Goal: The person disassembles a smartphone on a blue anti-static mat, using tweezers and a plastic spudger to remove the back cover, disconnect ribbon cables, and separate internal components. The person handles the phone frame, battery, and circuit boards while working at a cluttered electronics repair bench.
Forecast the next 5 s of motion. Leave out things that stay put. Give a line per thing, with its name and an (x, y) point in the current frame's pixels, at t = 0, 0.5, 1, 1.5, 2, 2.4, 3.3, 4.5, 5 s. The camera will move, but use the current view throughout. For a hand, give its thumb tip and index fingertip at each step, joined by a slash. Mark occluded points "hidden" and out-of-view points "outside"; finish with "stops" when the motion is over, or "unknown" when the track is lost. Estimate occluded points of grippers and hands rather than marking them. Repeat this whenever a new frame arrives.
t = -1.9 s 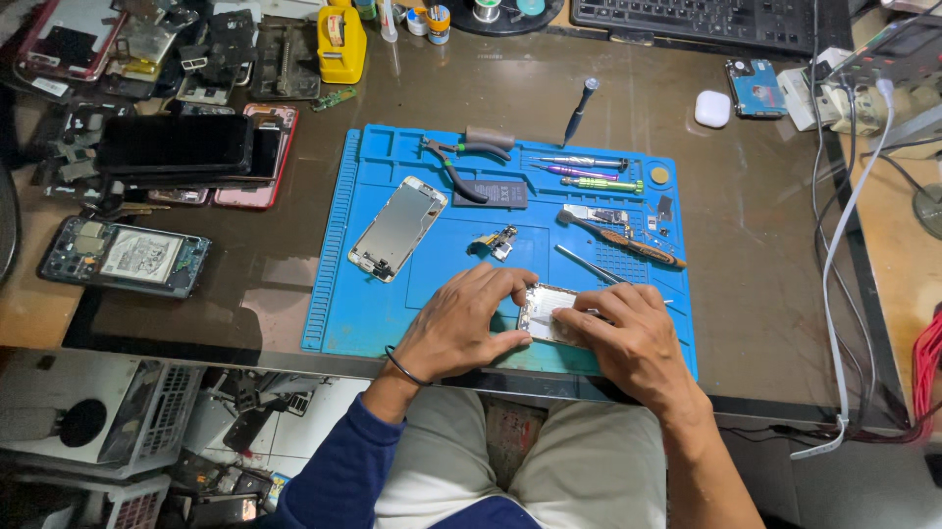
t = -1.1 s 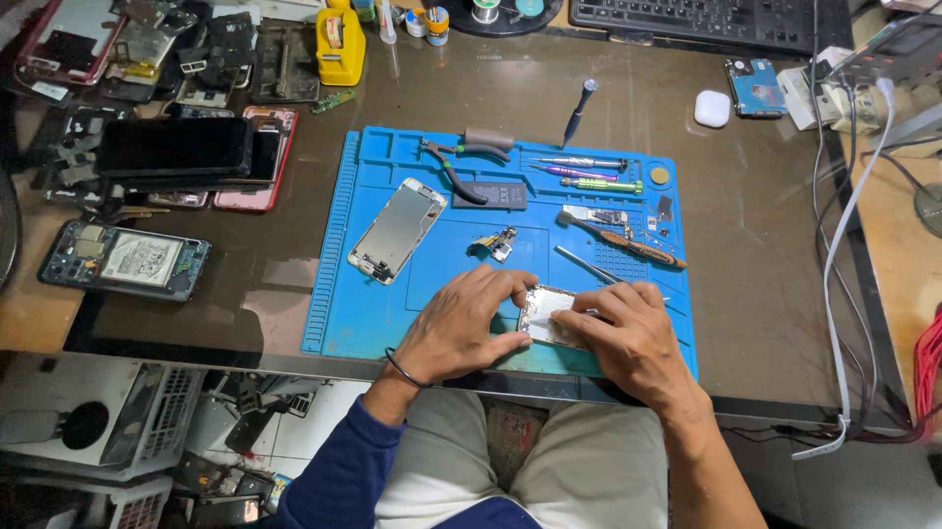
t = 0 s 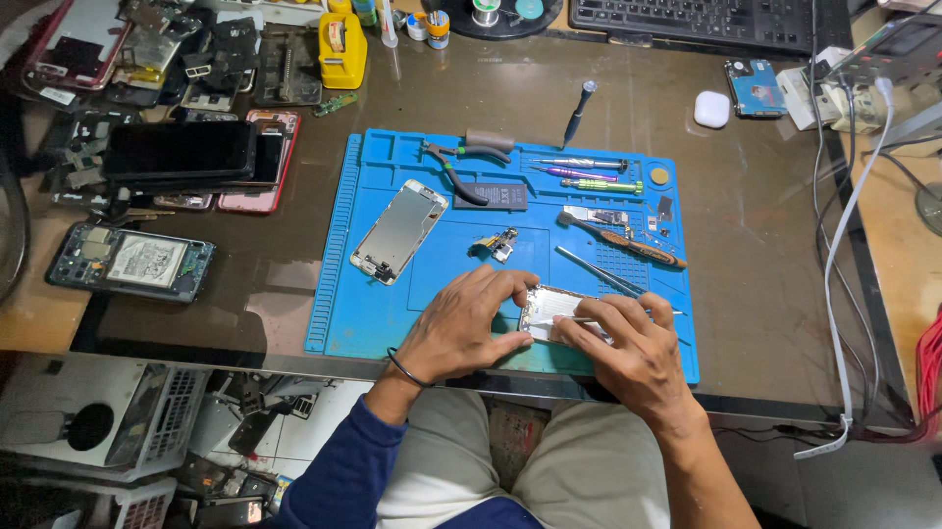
right hand: (578, 323)/(559, 325) (580, 320)/(561, 325) (584, 327)/(563, 332) (584, 326)/(567, 334) (586, 326)/(565, 334) (586, 326)/(567, 331) (576, 327)/(565, 330) (573, 325)/(563, 326) (602, 310)/(564, 309)

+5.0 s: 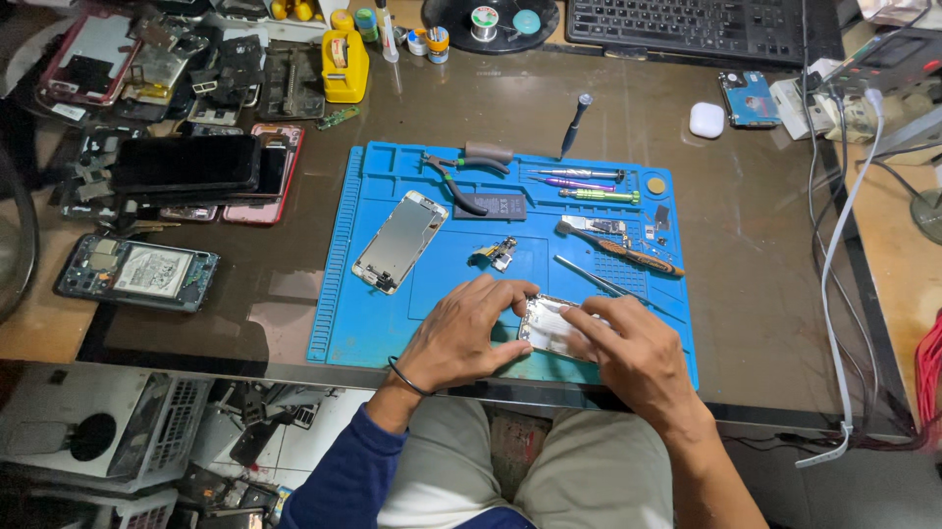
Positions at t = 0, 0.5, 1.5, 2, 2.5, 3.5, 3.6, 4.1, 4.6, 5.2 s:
silver phone back housing: (562, 328) (562, 329) (561, 328) (566, 330) (571, 292) (558, 289) stops
thin metal pry tool: (596, 317) (595, 316) (589, 309) (597, 345) (585, 370) (591, 300) (590, 301) (586, 301) stops
left hand: (534, 348)/(520, 316) (526, 343)/(521, 315) (528, 343)/(522, 315) (531, 346)/(528, 311) (541, 293)/(543, 251) (517, 276)/(532, 248) stops
right hand: (600, 317)/(563, 316) (572, 316)/(562, 319) (557, 314)/(553, 316) (587, 344)/(581, 328) (565, 335)/(560, 321) (573, 289)/(564, 284) (573, 289)/(562, 286) (575, 293)/(557, 290) (563, 297)/(555, 294) (563, 302)/(555, 300)

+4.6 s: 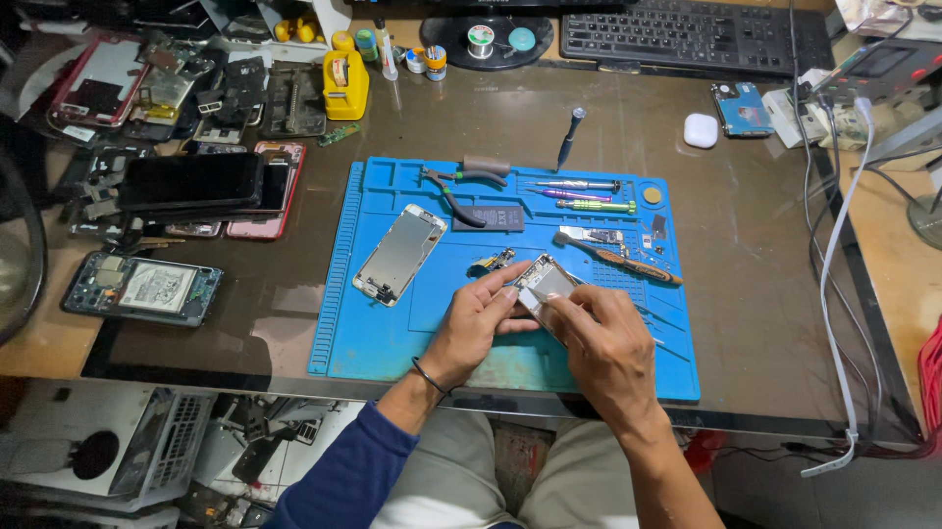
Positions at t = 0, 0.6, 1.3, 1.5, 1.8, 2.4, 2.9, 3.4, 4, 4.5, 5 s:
silver phone back housing: (556, 297) (558, 299) (558, 299) (556, 298) (556, 297) (558, 299) (557, 299) (560, 318) (560, 327) stops

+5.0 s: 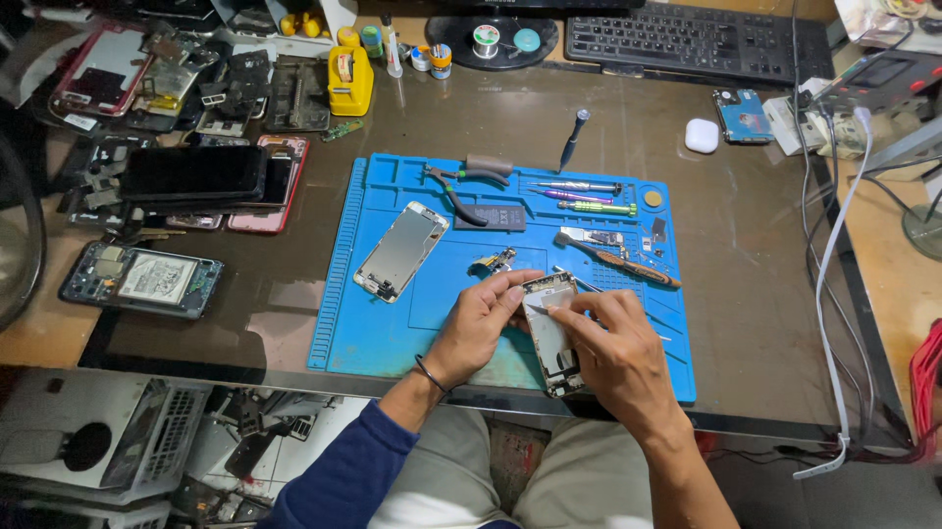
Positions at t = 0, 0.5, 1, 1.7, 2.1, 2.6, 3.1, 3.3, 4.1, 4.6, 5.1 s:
silver phone back housing: (559, 332) (558, 337) (557, 338) (557, 336) (561, 328) (563, 323) (560, 318) (558, 312) (570, 316) (556, 312) (558, 321)
thin metal pry tool: (590, 319) (588, 321) (590, 318) (589, 320) (587, 323) (600, 314) (614, 300) (614, 313) (612, 356) (630, 331) (633, 324)
left hand: (517, 289)/(537, 271) (517, 289)/(537, 271) (517, 291)/(538, 273) (517, 291)/(538, 273) (522, 291)/(541, 272) (521, 294)/(539, 272) (514, 309)/(533, 260) (509, 314)/(529, 260) (520, 316)/(538, 304) (518, 291)/(525, 277) (515, 311)/(523, 274)
right hand: (575, 316)/(553, 315) (579, 322)/(553, 321) (583, 320)/(554, 316) (577, 318)/(553, 315) (565, 327)/(553, 311) (579, 310)/(572, 289) (598, 303)/(583, 288) (598, 303)/(584, 285) (630, 326)/(600, 309) (610, 303)/(603, 288) (612, 301)/(606, 282)

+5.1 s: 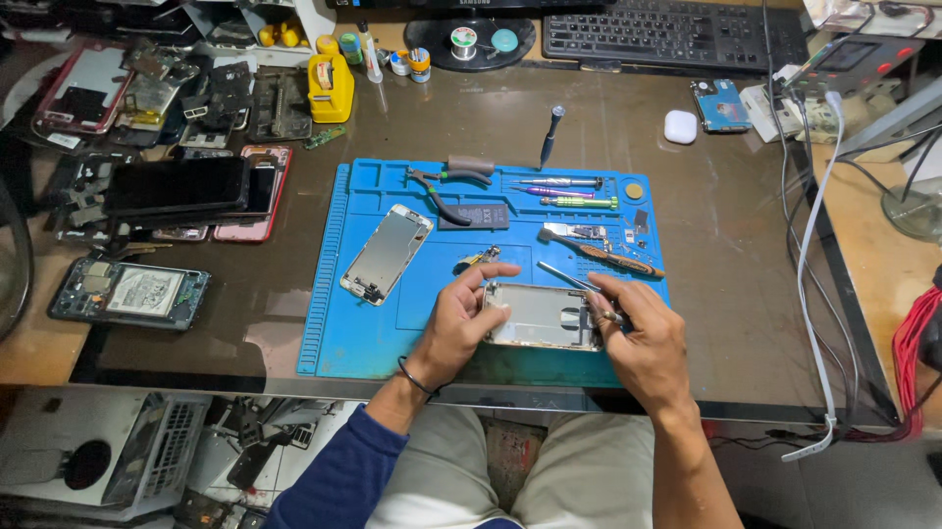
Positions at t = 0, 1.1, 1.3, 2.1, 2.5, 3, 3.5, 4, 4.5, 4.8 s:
silver phone back housing: (542, 316) (527, 322) (525, 322) (529, 312) (528, 311) (513, 326) (522, 320) (538, 324) stops
thin metal pry tool: (614, 316) (573, 312) (569, 312) (586, 321) (584, 317) (553, 355) (587, 341) (607, 305) (579, 325) (576, 325)
left hand: (500, 308)/(507, 271) (511, 317)/(518, 289) (504, 310)/(512, 289) (500, 294)/(519, 276) (514, 301)/(519, 278) (516, 299)/(524, 280) (511, 300)/(515, 284) (517, 319)/(520, 290) stops
right hand: (593, 294)/(586, 275) (536, 300)/(550, 262) (537, 298)/(552, 251) (555, 316)/(574, 257) (571, 319)/(564, 302) (542, 352)/(537, 332) (558, 332)/(564, 311) (587, 304)/(588, 284) (559, 324)/(543, 323) (563, 325)/(543, 327)

